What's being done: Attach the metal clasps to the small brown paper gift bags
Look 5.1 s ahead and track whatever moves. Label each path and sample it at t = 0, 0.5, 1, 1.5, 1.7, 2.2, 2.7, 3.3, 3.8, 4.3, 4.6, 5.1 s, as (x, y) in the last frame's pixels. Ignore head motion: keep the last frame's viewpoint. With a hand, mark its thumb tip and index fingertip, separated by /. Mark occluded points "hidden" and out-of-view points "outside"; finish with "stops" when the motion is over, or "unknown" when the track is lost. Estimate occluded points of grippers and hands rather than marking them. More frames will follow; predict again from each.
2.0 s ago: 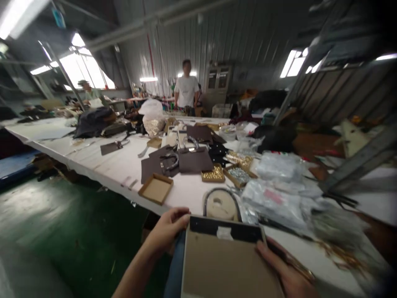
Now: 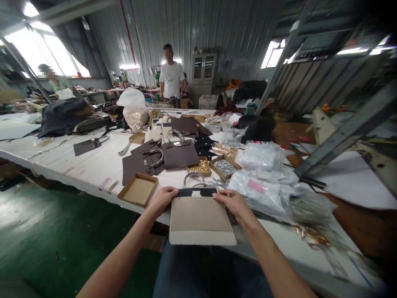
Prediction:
left hand: (181, 190)/(178, 195) (176, 187)/(178, 181) (198, 200)/(197, 188) (199, 191)/(203, 188) (196, 191)/(198, 187) (202, 197)/(210, 193) (216, 209)/(217, 194) stops
right hand: (214, 196)/(216, 195) (212, 195)/(215, 198) (216, 196)/(221, 199) (221, 196)/(225, 202) (218, 195)/(222, 199) (217, 195)/(218, 197) (219, 197)/(229, 190) (242, 202)/(244, 201) (252, 218)/(246, 216) (240, 213)/(238, 216) (241, 210)/(237, 207) (221, 195)/(220, 195)

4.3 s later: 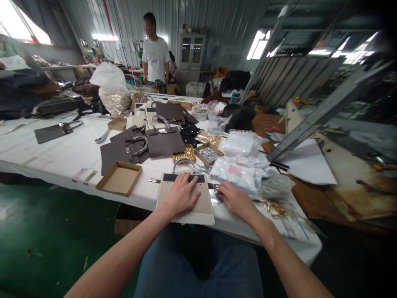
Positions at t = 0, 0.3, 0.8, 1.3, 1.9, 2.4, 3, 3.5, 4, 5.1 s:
left hand: (200, 193)/(199, 178) (200, 192)/(199, 178) (199, 193)/(199, 179) (199, 193)/(198, 179) (200, 188)/(197, 180) (199, 183)/(195, 183) stops
right hand: (220, 194)/(219, 197) (222, 192)/(219, 189) (205, 179)/(204, 179) (199, 178)/(200, 180) stops

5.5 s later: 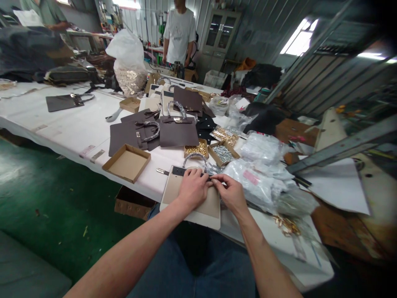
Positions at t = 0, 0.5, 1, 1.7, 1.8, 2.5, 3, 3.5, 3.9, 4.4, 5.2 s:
dark metal hand tool: hidden hidden hidden hidden hidden (249, 203) (258, 195) (230, 172) (221, 171) (219, 169) (218, 161)
left hand: (211, 182)/(208, 181) (211, 183)/(207, 180) (207, 183)/(208, 178) (207, 178)/(204, 172) (211, 178)/(206, 174) (211, 179)/(205, 174) (208, 179)/(205, 174) (208, 179)/(203, 175) stops
right hand: (214, 179)/(212, 178) (213, 179)/(212, 176) (212, 180)/(209, 179) (214, 180)/(215, 174) (214, 180)/(216, 174) (240, 201)/(241, 195) (256, 189)/(257, 187) (225, 158)/(227, 171) (217, 156)/(220, 172) (214, 155)/(217, 170) (212, 140)/(219, 153)

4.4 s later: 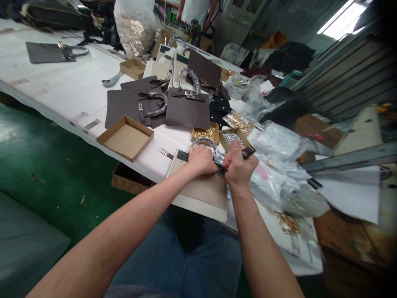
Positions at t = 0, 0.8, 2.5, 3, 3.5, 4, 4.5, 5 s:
dark metal hand tool: (238, 159) (234, 149) (236, 158) (236, 159) (231, 159) (239, 160) (238, 181) (231, 181)
right hand: (236, 141)/(233, 160) (232, 123)/(236, 140) (235, 135)/(235, 155) (234, 140)/(231, 158) (226, 142)/(226, 158) (239, 142)/(235, 158) (246, 170)/(234, 184) (233, 170)/(226, 183)

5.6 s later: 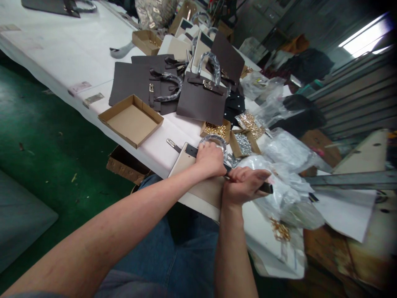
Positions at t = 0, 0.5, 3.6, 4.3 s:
dark metal hand tool: (249, 183) (254, 171) (253, 163) (267, 193)
right hand: (263, 169)/(243, 183) (266, 151)/(249, 171) (251, 146)/(242, 165) (262, 191)/(267, 188)

